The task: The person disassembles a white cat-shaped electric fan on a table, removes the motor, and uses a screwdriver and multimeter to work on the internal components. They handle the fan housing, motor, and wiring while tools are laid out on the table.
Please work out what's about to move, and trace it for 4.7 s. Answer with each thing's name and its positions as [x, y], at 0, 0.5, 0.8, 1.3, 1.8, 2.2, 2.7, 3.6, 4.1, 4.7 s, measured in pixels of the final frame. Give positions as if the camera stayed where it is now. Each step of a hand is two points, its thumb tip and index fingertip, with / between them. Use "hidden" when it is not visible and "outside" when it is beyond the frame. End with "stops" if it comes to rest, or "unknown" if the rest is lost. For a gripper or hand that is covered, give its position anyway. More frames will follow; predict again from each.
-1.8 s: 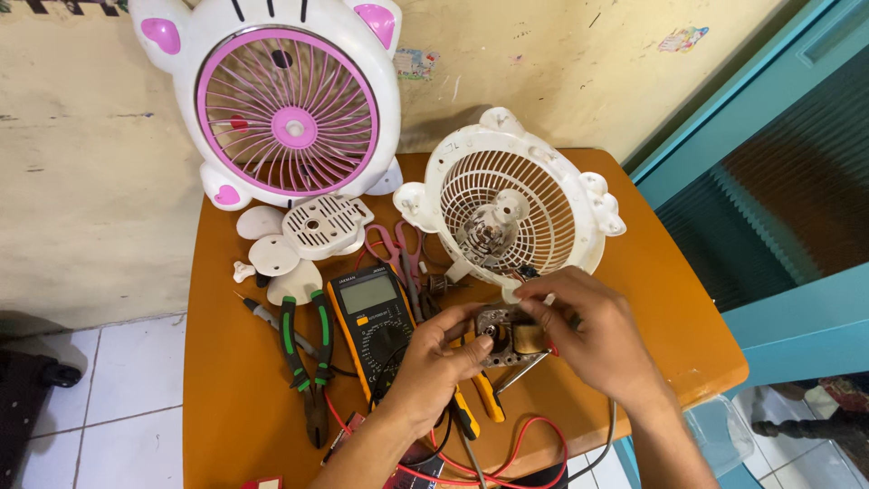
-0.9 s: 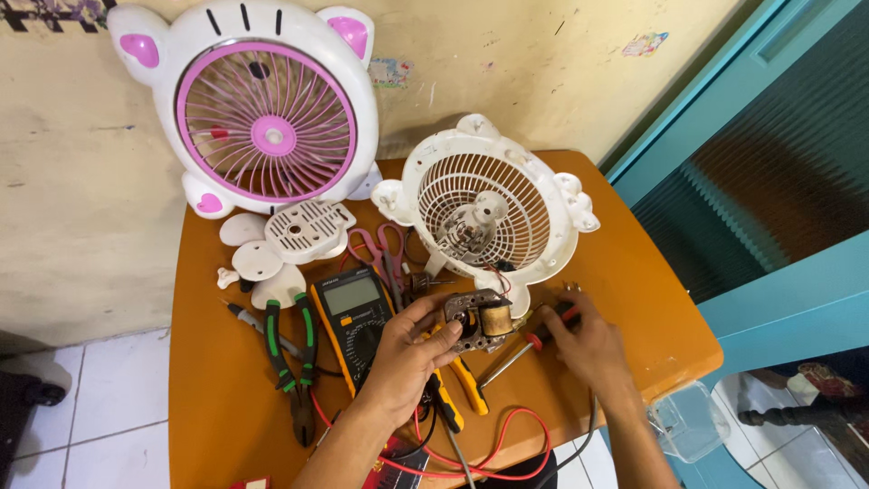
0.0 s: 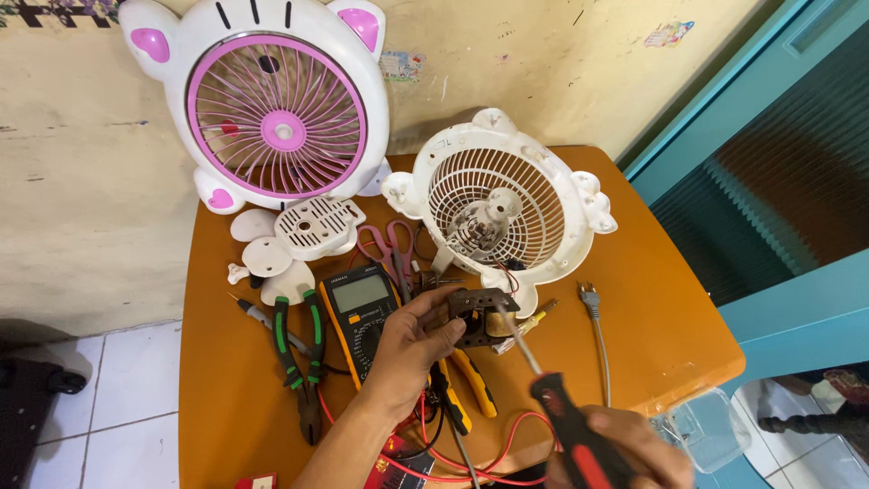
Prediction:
small metal fan motor with coil: [483, 318] [483, 316] [482, 318] [481, 319] [481, 316] [481, 317] [480, 317] [473, 309] [469, 304] [467, 301]
black and red screwdriver: [559, 407] [526, 415] [560, 404] [556, 393] [543, 384] [539, 386] [529, 388] [551, 367] [546, 357] [555, 360]
left hand: [463, 329]/[467, 292] [464, 328]/[464, 291] [462, 328]/[462, 291] [464, 329]/[464, 291] [463, 330]/[464, 294] [464, 330]/[465, 292] [463, 330]/[464, 294] [458, 324]/[453, 287] [454, 320]/[450, 284] [454, 319]/[447, 283]
right hand: [570, 431]/[628, 413] [588, 468]/[556, 421] [646, 433]/[598, 399] [538, 419]/[628, 402] [509, 401]/[579, 418] [564, 421]/[587, 373] [599, 457]/[637, 433] [591, 428]/[647, 399] [608, 407]/[644, 395] [594, 432]/[651, 425]

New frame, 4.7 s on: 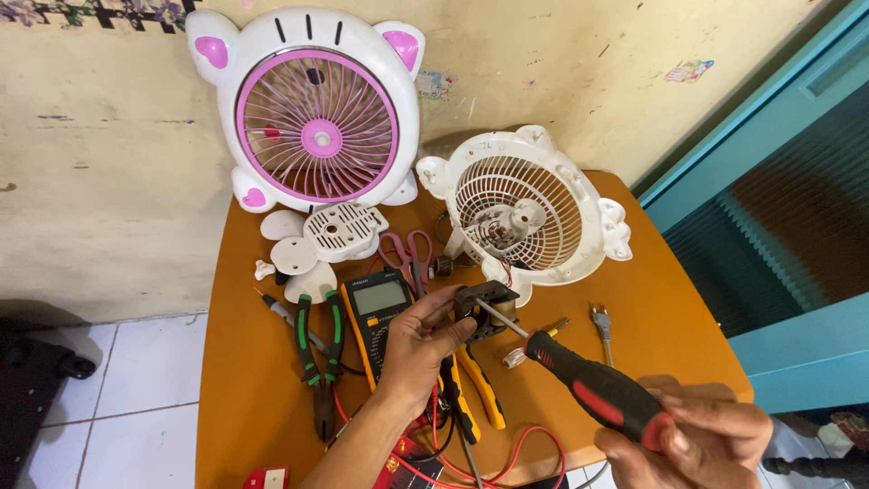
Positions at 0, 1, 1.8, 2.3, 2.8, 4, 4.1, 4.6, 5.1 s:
black and red screwdriver: [570, 369] [550, 370] [527, 293] [502, 229] [518, 229] [516, 247] [512, 246] [525, 261] [523, 260]
left hand: [473, 324]/[468, 289] [466, 321]/[466, 287] [465, 304]/[470, 284] stops
right hand: [607, 440]/[665, 434] [557, 438]/[615, 448] [570, 318]/[591, 293] [508, 242]/[520, 199] [491, 235]/[522, 187] [542, 268]/[541, 234] [520, 268]/[523, 232] [512, 263]/[539, 223] [558, 266]/[551, 253]

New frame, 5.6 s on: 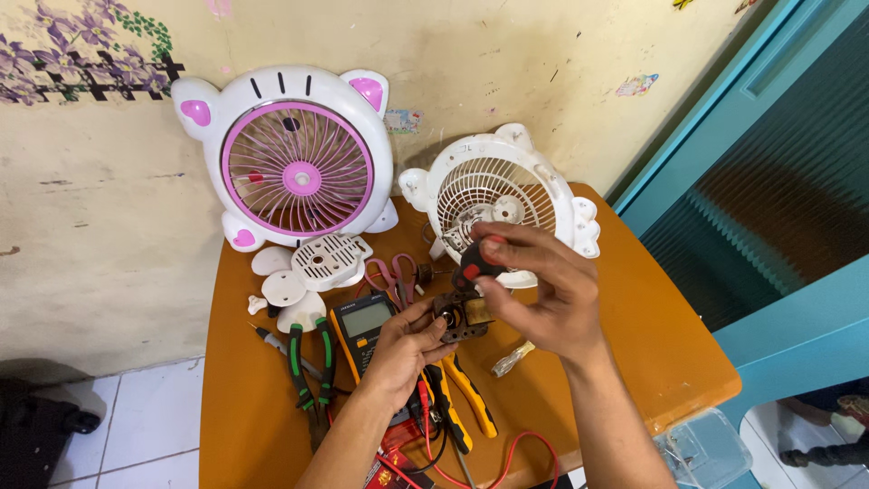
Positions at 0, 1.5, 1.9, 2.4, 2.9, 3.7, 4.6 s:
black and red screwdriver: [478, 264] [554, 257] [556, 258] [565, 270] [596, 296] [510, 386] [497, 361]
left hand: [443, 322]/[448, 303] [443, 323]/[439, 294] [441, 318]/[447, 303] [460, 333]/[449, 323] [454, 333]/[450, 330] stops
right hand: [480, 288]/[490, 254] [574, 264]/[627, 223] [611, 236]/[634, 208] [618, 251]/[638, 222] [640, 319]/[703, 291] [551, 444]/[562, 411] [496, 407]/[530, 391]

